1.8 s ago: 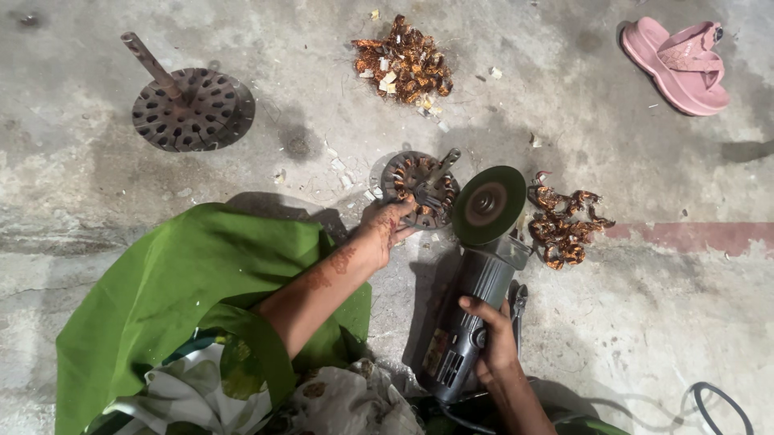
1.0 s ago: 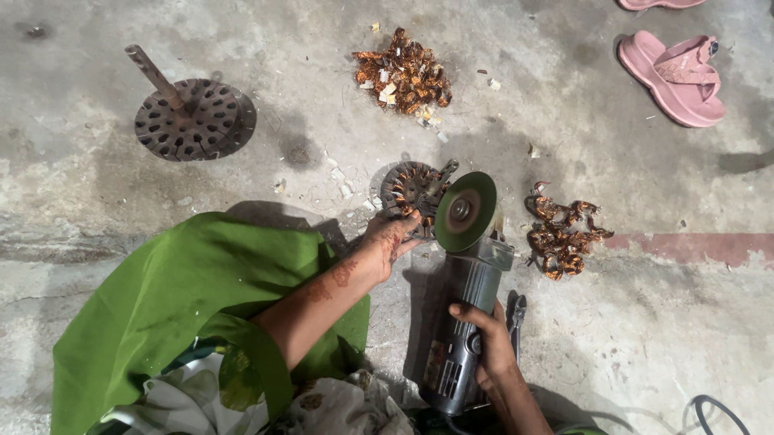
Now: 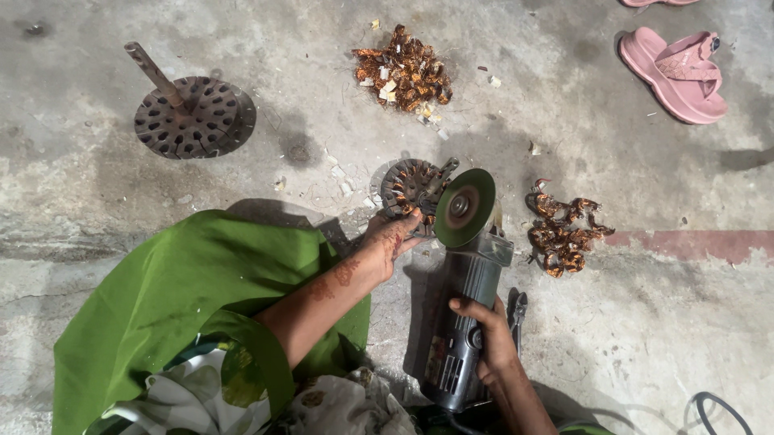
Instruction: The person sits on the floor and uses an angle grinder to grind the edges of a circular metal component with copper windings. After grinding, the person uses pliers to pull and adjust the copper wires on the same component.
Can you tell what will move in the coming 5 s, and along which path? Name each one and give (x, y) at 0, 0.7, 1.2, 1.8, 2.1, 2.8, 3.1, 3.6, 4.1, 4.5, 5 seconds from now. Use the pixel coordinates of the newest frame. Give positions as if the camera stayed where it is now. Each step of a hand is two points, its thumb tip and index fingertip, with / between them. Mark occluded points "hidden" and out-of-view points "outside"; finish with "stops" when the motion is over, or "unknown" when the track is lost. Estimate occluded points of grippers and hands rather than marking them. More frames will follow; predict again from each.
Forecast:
angle grinder with green disc: (468, 290) (468, 290) (468, 289) (468, 289) (469, 289) (469, 288) (475, 292) (483, 296) (480, 296) (475, 294) (473, 293)
right hand: (457, 306)/(468, 288) (457, 305)/(467, 286) (459, 305)/(475, 288) (459, 305)/(471, 287) (458, 304)/(471, 288) (459, 305)/(470, 288) (462, 310)/(471, 291) (471, 314)/(479, 294) (467, 314)/(474, 297) (462, 312)/(474, 294) (462, 309)/(472, 292)

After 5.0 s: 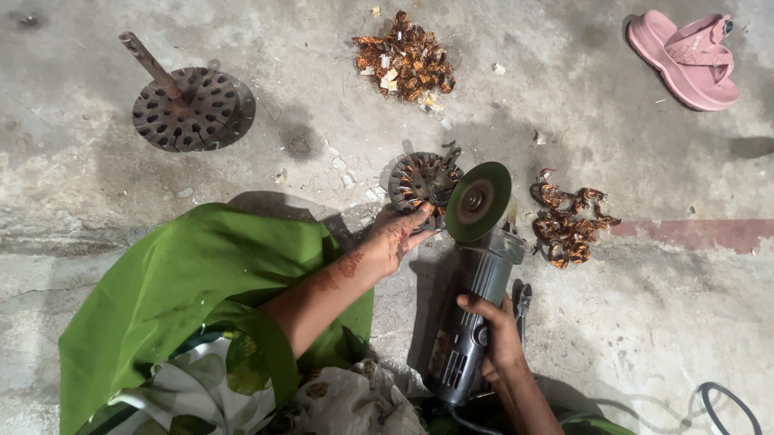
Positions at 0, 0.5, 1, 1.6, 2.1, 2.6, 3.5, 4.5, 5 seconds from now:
left hand: (428, 208)/(423, 203) (430, 209)/(424, 206) (431, 208)/(426, 205) (432, 208)/(426, 205) (431, 206)/(427, 204) (407, 193)/(407, 201) (409, 181)/(406, 193) (419, 200)/(417, 207) (422, 203)/(420, 207)

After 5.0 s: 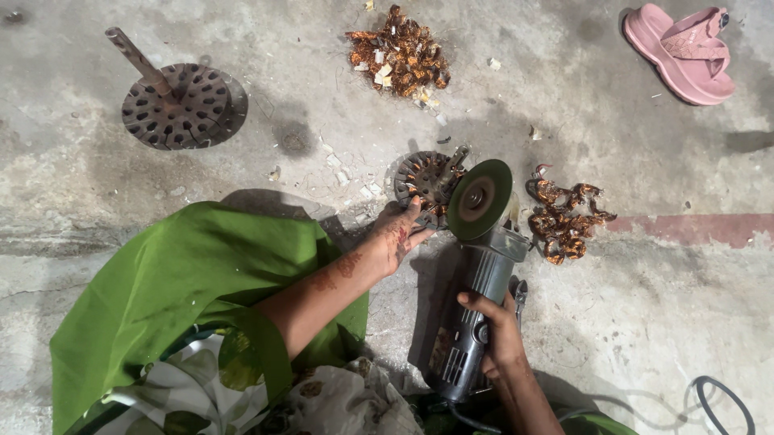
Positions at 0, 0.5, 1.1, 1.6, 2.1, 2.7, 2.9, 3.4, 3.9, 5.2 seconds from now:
left hand: (418, 200)/(417, 204) (419, 200)/(420, 205) (418, 200)/(419, 205) (418, 201)/(418, 205) (417, 199)/(418, 207) (416, 202)/(417, 209) (425, 209)/(419, 216) (412, 204)/(408, 201) (431, 218)/(420, 214) (429, 225)/(427, 214)
right hand: (467, 299)/(476, 282) (465, 299)/(476, 280) (463, 299)/(477, 280) (465, 298)/(480, 280) (465, 298)/(480, 281) (482, 296)/(481, 283) (476, 286)/(475, 277) (483, 287)/(474, 281) (478, 283)/(469, 280) (474, 279)/(468, 281)

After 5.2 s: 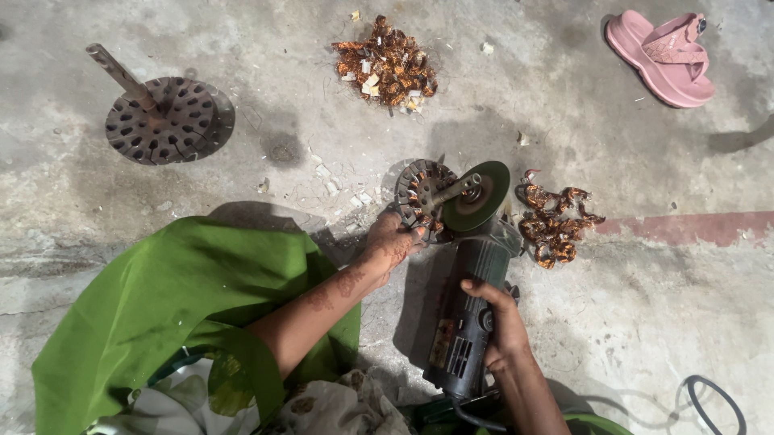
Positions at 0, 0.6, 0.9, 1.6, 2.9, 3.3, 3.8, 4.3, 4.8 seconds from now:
angle grinder with green disc: (473, 280) (472, 280) (472, 279) (539, 289) (572, 296) (554, 285) (544, 278) (542, 265) (538, 256)
left hand: (422, 231)/(419, 220) (423, 230)/(419, 216) (423, 231)/(423, 217) (393, 208)/(387, 203) (432, 255)/(424, 217) (481, 316)/(495, 277) (468, 317)/(490, 275) (465, 297)/(482, 272) (467, 302)/(466, 299)
right hand: (467, 284)/(462, 286) (465, 287)/(462, 285) (462, 287)/(459, 288) (549, 295)/(518, 279) (585, 298)/(547, 275) (568, 283)/(527, 257) (522, 280)/(506, 279) (517, 273)/(513, 283) (506, 275)/(552, 284)

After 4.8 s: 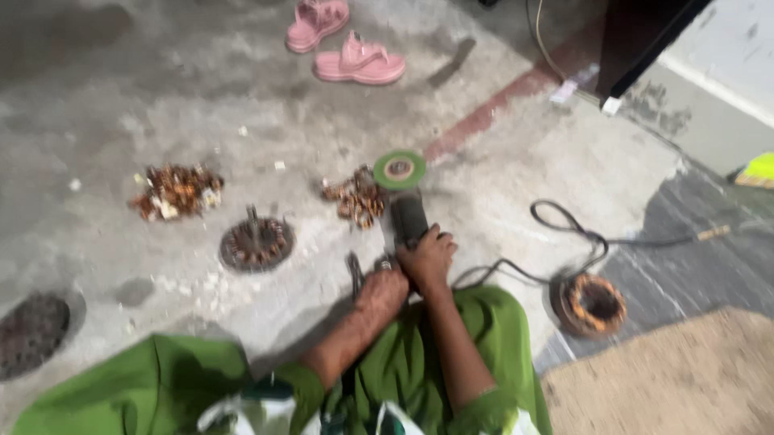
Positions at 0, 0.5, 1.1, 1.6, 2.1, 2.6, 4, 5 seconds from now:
angle grinder with green disc: (408, 215) (410, 207) (401, 205) (391, 205) (387, 202) (396, 203) stops
round stator with shaft and copper windings: (256, 243) (256, 243) (256, 243) (256, 243) (257, 243) (265, 245) (279, 244) (289, 261)
dark metal pliers: (356, 278) (356, 278) (356, 278) (356, 278) (356, 278) (367, 288) (382, 254) (368, 248)
left hand: (398, 286)/(398, 285) (367, 295)/(366, 283) (292, 286)/(290, 257) (299, 278)/(298, 251) (265, 278)/(256, 256) (256, 266)/(234, 256) (279, 257)/(290, 257) (290, 282)/(291, 281)
right hand: (402, 245)/(439, 225) (398, 238)/(432, 234) (398, 234)/(432, 220) (389, 241)/(422, 212) (390, 250)/(413, 206) (384, 308)/(400, 280) (400, 400)/(373, 376) (376, 266)/(372, 234)

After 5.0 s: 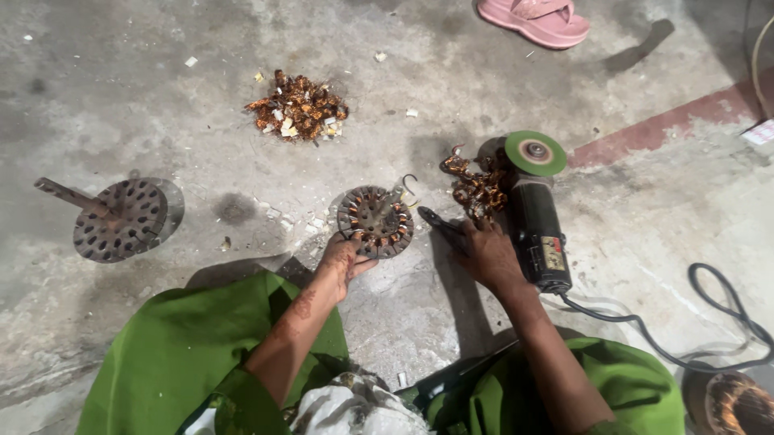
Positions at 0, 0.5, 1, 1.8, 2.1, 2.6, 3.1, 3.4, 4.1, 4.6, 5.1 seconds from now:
dark metal pliers: (450, 232) (450, 239) (430, 265) (427, 251) (447, 253) (430, 286) (411, 290) (407, 293) (406, 295) (407, 298) (409, 288)
right hand: (456, 256)/(465, 221) (448, 253)/(464, 237) (437, 282)/(451, 262) (429, 274)/(440, 245) (443, 277)/(454, 245) (430, 287)/(417, 267) (421, 307)/(397, 280) (421, 313)/(392, 285) (414, 287)/(389, 276) (410, 278)/(395, 278) (404, 272)/(399, 279)

